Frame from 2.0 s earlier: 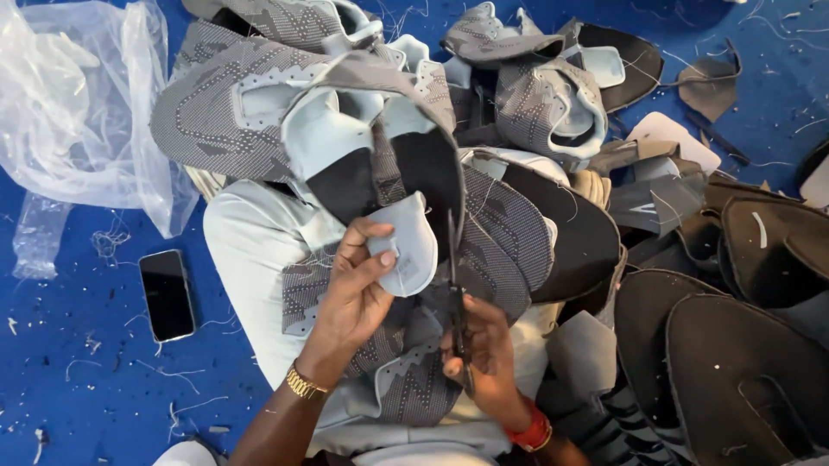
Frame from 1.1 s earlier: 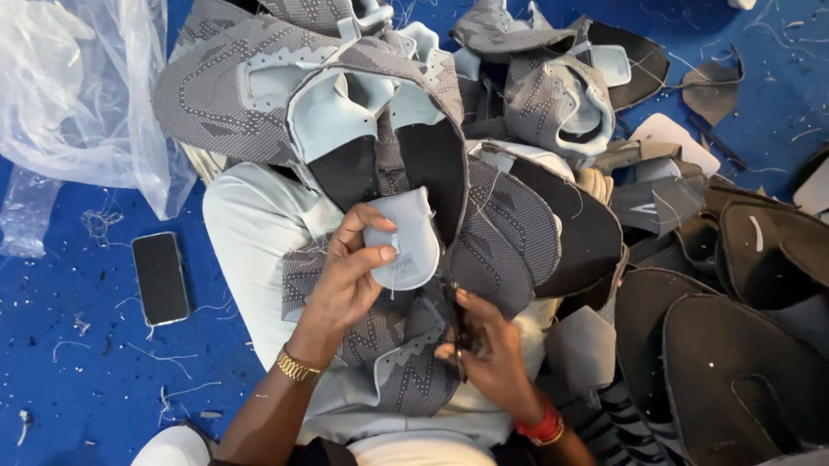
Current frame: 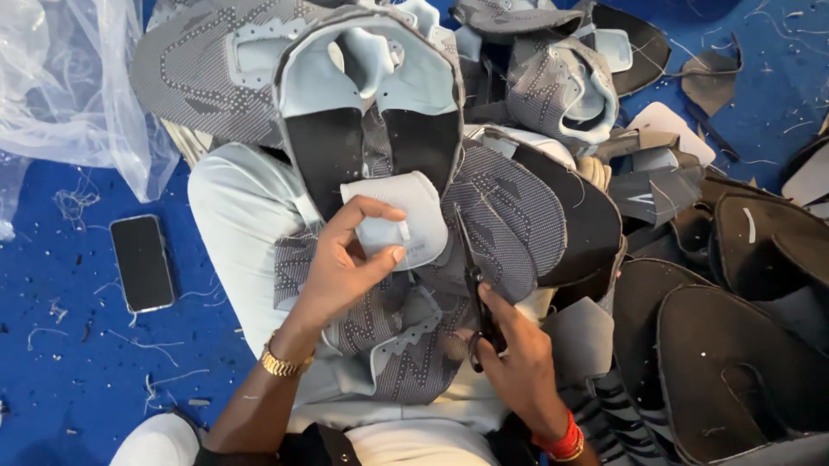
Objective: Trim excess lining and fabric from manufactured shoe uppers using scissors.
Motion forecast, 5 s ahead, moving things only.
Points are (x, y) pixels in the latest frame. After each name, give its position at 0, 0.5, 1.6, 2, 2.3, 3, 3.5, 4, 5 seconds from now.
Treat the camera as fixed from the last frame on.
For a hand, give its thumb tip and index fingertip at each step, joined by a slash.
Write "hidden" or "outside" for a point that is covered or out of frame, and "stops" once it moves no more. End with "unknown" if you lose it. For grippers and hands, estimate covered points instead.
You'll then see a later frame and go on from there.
black-handled scissors: (475, 282) (469, 296) (462, 291) (441, 301) (420, 313) (399, 313) (403, 307) (415, 268) hidden
grey knit shoe upper: (372, 123) (374, 137) (374, 140) (373, 137) (374, 139) (374, 135) (383, 150) (358, 163) (358, 37)
left hand: (399, 251)/(395, 222) (401, 266)/(403, 210) (404, 261)/(381, 183) (391, 255)/(314, 193) (375, 258)/(285, 203) (381, 262)/(283, 210) (391, 255)/(344, 195) (271, 210)/(211, 182) (302, 179)/(291, 132)
right hand: (480, 336)/(488, 289) (483, 339)/(482, 300) (484, 346)/(473, 298) (450, 366)/(455, 301) (485, 365)/(438, 309) (466, 353)/(407, 303) (430, 369)/(417, 307) (421, 312)/(429, 265) unknown

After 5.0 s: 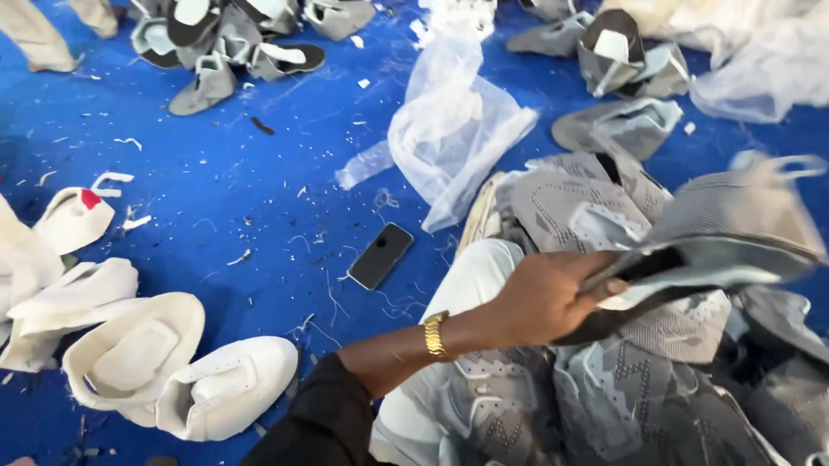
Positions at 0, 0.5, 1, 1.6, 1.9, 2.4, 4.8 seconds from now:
black-handled scissors: hidden hidden (577, 394) outside (671, 457) (663, 444) hidden
grey knit shoe upper: (700, 246) (745, 259) (749, 299) (591, 322) (573, 249) (544, 128) (544, 128)
grey knit shoe upper: (576, 217) (576, 217) (576, 217) (576, 217) (576, 217) (576, 217) (585, 247)
left hand: (621, 290)/(624, 261) (668, 248)/(679, 226) (631, 281)/(646, 255) (584, 257)/(590, 251) (638, 170)/(627, 128) (628, 387)/(663, 336) (577, 314)/(663, 279)

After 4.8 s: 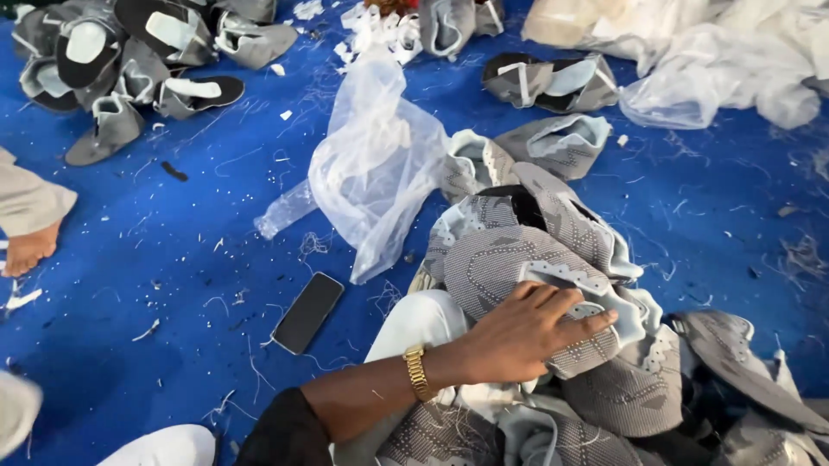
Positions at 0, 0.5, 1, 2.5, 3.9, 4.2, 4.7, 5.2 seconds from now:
black-handled scissors: hidden hidden outside outside outside (517, 461) (515, 452) (511, 439)
grey knit shoe upper: (538, 287) (757, 280) outside outside (540, 339) (535, 335) stops
left hand: (541, 355)/(619, 314) (640, 328)/(630, 207) (698, 334)/(712, 188) outside (483, 350)/(485, 347) (482, 357)/(489, 342) (485, 361)/(491, 355) (486, 361)/(495, 345)

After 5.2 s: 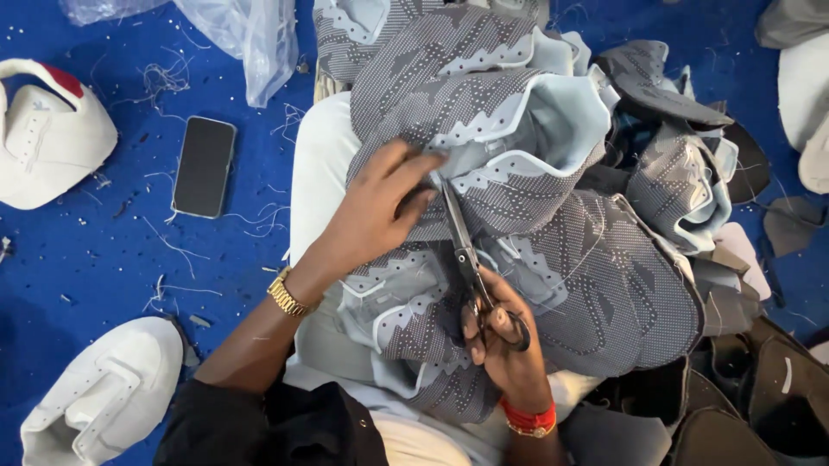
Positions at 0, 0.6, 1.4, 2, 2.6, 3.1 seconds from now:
black-handled scissors: (468, 261) (469, 274) (466, 265) (459, 254) (462, 256) (501, 285)
left hand: (429, 192)/(438, 170) (413, 173)/(414, 172) (430, 190)/(433, 181) (418, 173)/(414, 164) (400, 166)/(397, 161) (460, 206)/(470, 176)
right hand: (501, 313)/(474, 269) (506, 329)/(478, 282) (492, 316)/(472, 271) (490, 308)/(461, 258) (472, 310)/(467, 254) (530, 353)/(500, 285)

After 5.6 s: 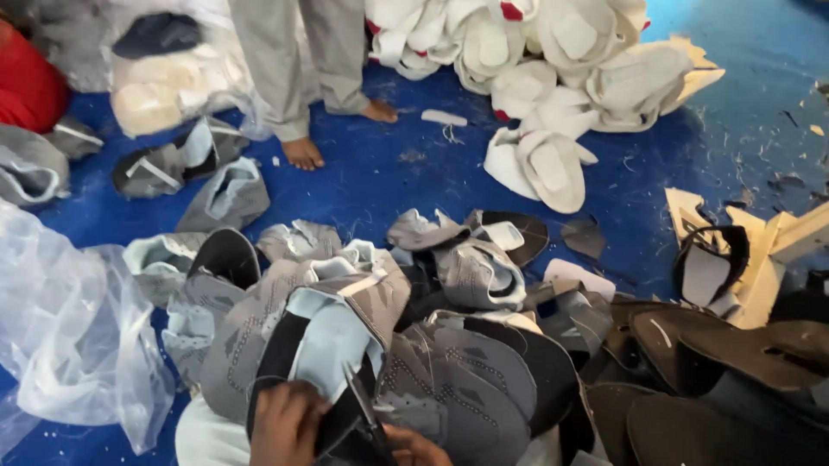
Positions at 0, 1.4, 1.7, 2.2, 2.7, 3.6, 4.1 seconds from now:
black-handled scissors: (373, 425) (366, 441) (358, 442) (344, 441) (363, 436) (373, 429) (385, 403)
left hand: (316, 412)/(319, 400) (300, 408)/(304, 395) (299, 408)/(287, 390) (280, 418)/(276, 408) outside outside (341, 346)/(314, 350)
right hand: (416, 432)/(388, 428) outside/(379, 441) outside/(369, 442) outside/(357, 442) outside/(376, 430) outside/(382, 431) (403, 451)/(399, 400)

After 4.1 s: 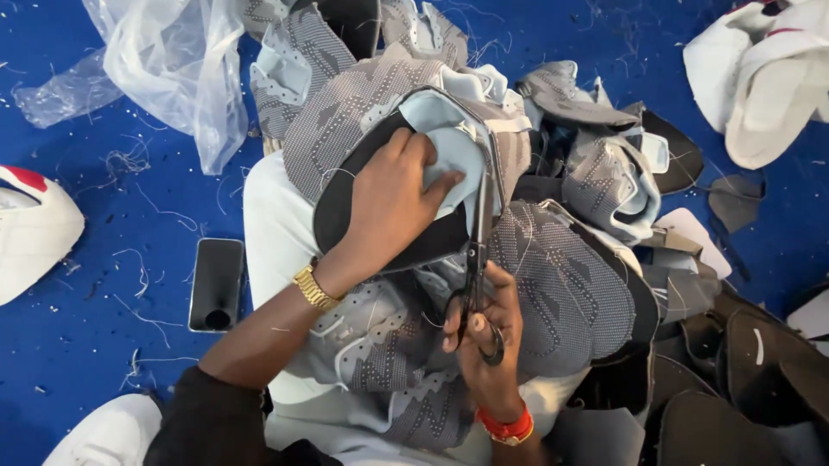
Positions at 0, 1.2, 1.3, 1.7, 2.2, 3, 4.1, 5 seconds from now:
black-handled scissors: (475, 259) (455, 256) (455, 255) (463, 244) (469, 242) (466, 246) (463, 252) (475, 249)
grey knit shoe upper: (417, 181) (424, 178) (426, 177) (424, 178) (423, 178) (428, 179) stops
left hand: (459, 177)/(427, 163) (427, 164)/(423, 165) (432, 163)/(423, 167) (425, 168)/(429, 157) (429, 171)/(429, 144) (430, 173)/(427, 144) (438, 169)/(436, 164) (434, 253)/(434, 227)
right hand: (480, 314)/(485, 262) (480, 304)/(463, 269) (476, 302)/(459, 265) (486, 295)/(468, 263) (485, 293)/(471, 256) (497, 295)/(473, 258) (494, 292)/(474, 263) (474, 298)/(480, 259)

